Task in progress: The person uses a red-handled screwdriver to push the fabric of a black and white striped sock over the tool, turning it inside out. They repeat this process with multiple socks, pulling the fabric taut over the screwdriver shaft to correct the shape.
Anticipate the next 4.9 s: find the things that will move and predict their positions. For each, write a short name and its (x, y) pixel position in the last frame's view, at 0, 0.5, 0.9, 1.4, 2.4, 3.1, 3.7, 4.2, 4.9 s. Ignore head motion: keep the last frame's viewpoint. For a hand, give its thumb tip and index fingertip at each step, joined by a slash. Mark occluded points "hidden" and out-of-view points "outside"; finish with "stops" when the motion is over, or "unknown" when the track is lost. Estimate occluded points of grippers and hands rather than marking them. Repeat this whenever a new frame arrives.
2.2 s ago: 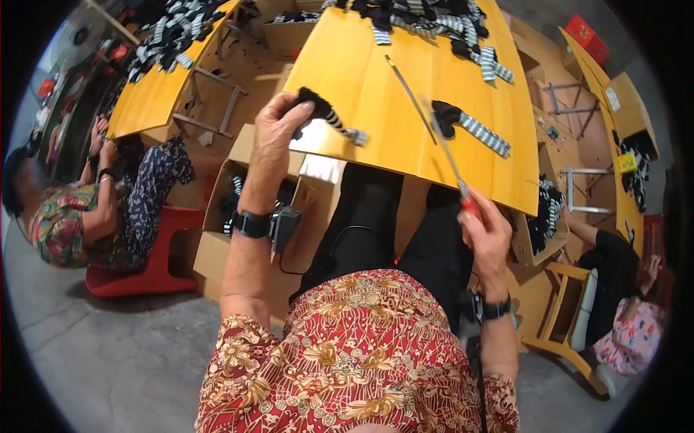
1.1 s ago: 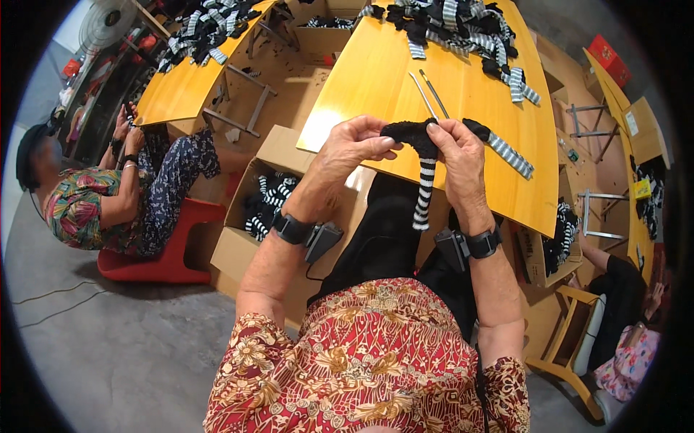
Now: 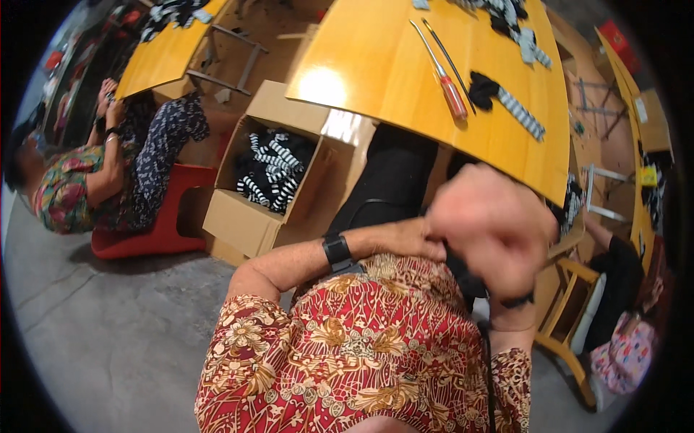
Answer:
black and white striped sock: (414, 152) (442, 180) (444, 179) (446, 190) (333, 171) hidden hidden hidden hidden
grey-striped sock with black foot: (505, 101) (505, 101) (505, 101) (505, 101) (505, 101) (511, 103) (434, 170) (433, 153) (426, 121)
left hand: (446, 252)/(450, 246) (450, 210)/(438, 197) (442, 198)/(433, 183) (445, 196)/(449, 183) (330, 139)/(340, 139) (303, 145)/(305, 133) (419, 147)/(419, 126) (424, 113)/(429, 117) (430, 149)/(427, 130)
right hand: (442, 234)/(437, 219) (480, 423)/(485, 401) (489, 248)/(479, 232) (475, 213)/(462, 212) (372, 190)/(363, 188) (522, 120)/(524, 112) (450, 180)/(444, 172) (449, 183)/(442, 177) (448, 147)/(447, 145)

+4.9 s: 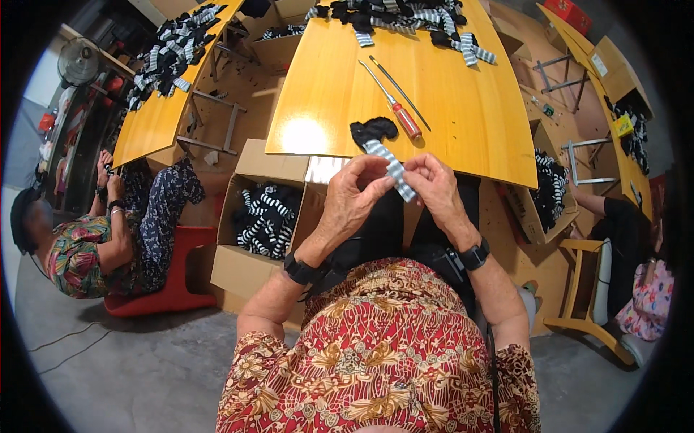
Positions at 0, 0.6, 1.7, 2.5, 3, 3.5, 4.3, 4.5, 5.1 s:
grey-striped sock with black foot: (383, 155) (377, 145) (364, 141) (378, 149) (388, 175) (389, 183) (389, 178) (383, 182) (374, 183)
left hand: (390, 178)/(385, 163) (377, 164)/(379, 160) (389, 172)/(385, 170) (373, 169)/(375, 165) (388, 185)/(391, 185) (379, 169)/(380, 174) (388, 176)/(382, 175) (378, 179)/(375, 174) (367, 182)/(373, 179)
right hand: (408, 172)/(408, 170) (396, 167)/(396, 165) (396, 169)/(394, 169) (389, 175)/(389, 174) (403, 168)/(402, 175) (392, 170)/(399, 186) (398, 174)/(399, 176) (393, 178)/(395, 179) (391, 178)/(393, 180)

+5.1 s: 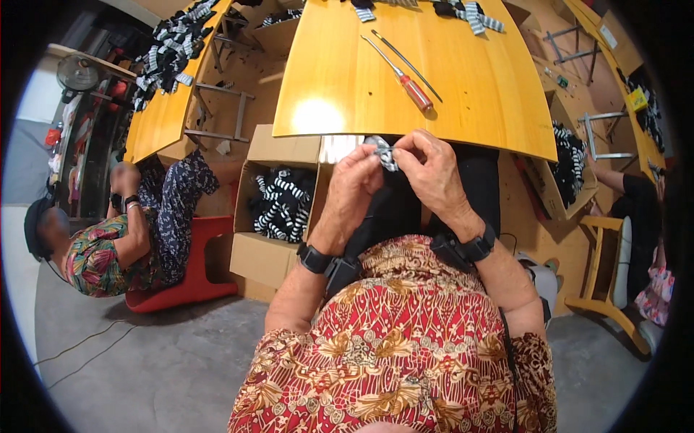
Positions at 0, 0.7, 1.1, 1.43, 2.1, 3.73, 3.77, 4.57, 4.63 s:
grey-striped sock with black foot: (383, 154) (401, 153) (400, 170) (408, 179) (417, 179) (428, 162) (427, 166) stops
left hand: (376, 153)/(382, 150) (398, 158)/(393, 158) (391, 161)/(390, 163) (397, 170)/(399, 173) (413, 176)/(410, 171) (423, 166)/(426, 165) stops
right hand: (399, 147)/(403, 149) (412, 155)/(414, 151) (413, 169)/(414, 163) (419, 174)/(419, 167) (428, 171)/(427, 166) (439, 163)/(434, 158) (439, 165)/(433, 160) (439, 176)/(434, 168) (440, 175)/(434, 167)

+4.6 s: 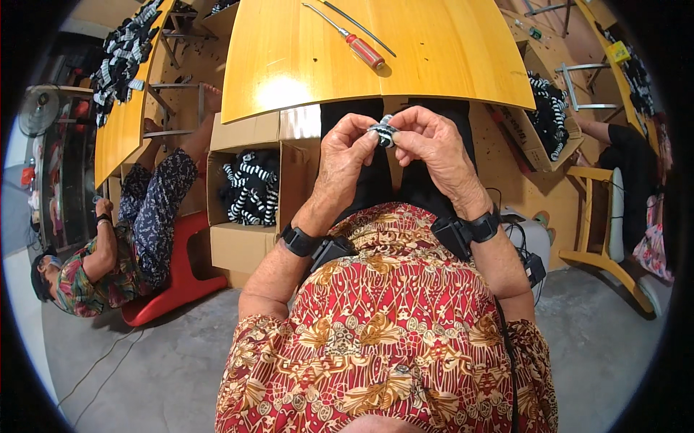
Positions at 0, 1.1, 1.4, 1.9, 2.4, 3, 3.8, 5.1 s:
grey-striped sock with black foot: (383, 131) (388, 131) (387, 128) (384, 122) (379, 111) (387, 128) (382, 126) (385, 140)
left hand: (378, 132)/(377, 128) (382, 141)/(384, 138) (383, 134)/(381, 131) (377, 129)/(377, 121) (374, 120)/(366, 113) (382, 122)/(381, 121) (378, 125)/(378, 123) (381, 136)/(378, 128)
right hand: (397, 134)/(390, 126) (400, 134)/(397, 133) (401, 129)/(397, 126) (398, 124)/(398, 126) (397, 115)/(396, 116) (395, 125)/(389, 120) (396, 122)/(396, 120) (394, 133)/(395, 132)

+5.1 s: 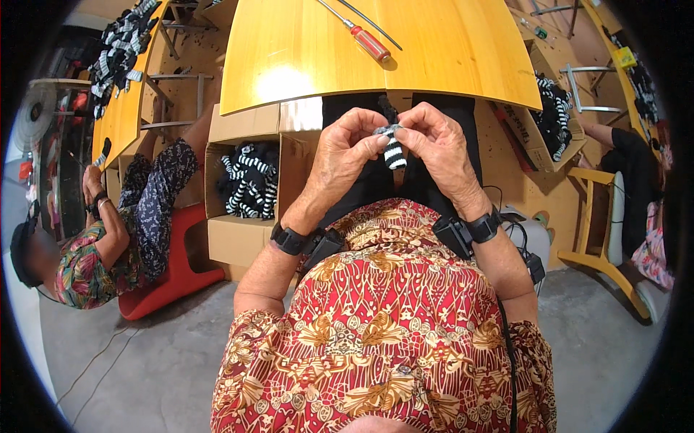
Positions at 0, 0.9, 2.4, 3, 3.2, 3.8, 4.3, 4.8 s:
grey-striped sock with black foot: (391, 141) (380, 132) (392, 135) (392, 141) (387, 144) (394, 141) (387, 139) (396, 121)
left hand: (387, 136)/(385, 128) (379, 124)/(375, 118) (390, 122)/(387, 119) (391, 128)/(388, 125) (387, 127)/(386, 127) (383, 124)/(384, 121) (379, 129)/(378, 125) (379, 121)/(385, 121)
right hand: (400, 134)/(402, 133) (400, 129)/(401, 128) (407, 134)/(405, 129) (411, 141)/(405, 134) (404, 144)/(401, 145) (413, 129)/(409, 129) (402, 136)/(395, 125) (413, 123)/(413, 122)

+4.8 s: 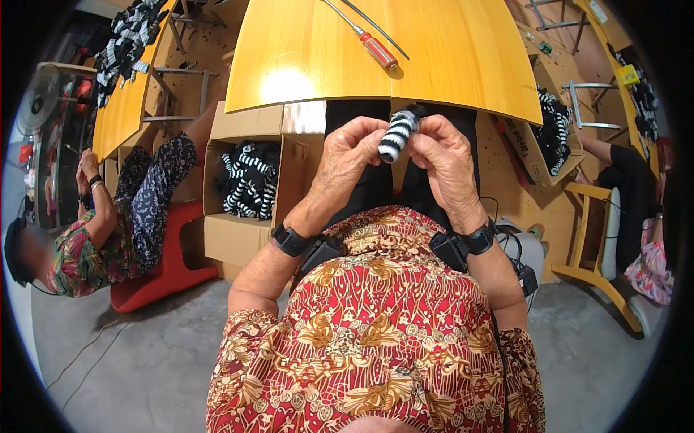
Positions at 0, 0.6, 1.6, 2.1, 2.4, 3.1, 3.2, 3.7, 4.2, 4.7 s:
grey-striped sock with black foot: (399, 131) (383, 146) (399, 145) (399, 141) (410, 152) (411, 141) (409, 143) (392, 140) (397, 132) (381, 136)
left hand: (383, 130)/(388, 130) (381, 126)/(382, 130) (389, 128)/(389, 129) (383, 125)/(385, 125) (398, 141)/(397, 140) (392, 131)/(395, 134) (392, 129)/(395, 132) (392, 121)/(392, 125) (394, 139)/(396, 114) (378, 135)/(385, 121)
right hand: (416, 134)/(415, 133) (402, 143)/(403, 134) (413, 134)/(413, 130) (410, 130)/(410, 128) (416, 132)/(414, 130) (411, 131)/(409, 129) (412, 130)/(409, 128) (407, 138)/(409, 147) (415, 132)/(414, 139) (401, 138)/(400, 142)

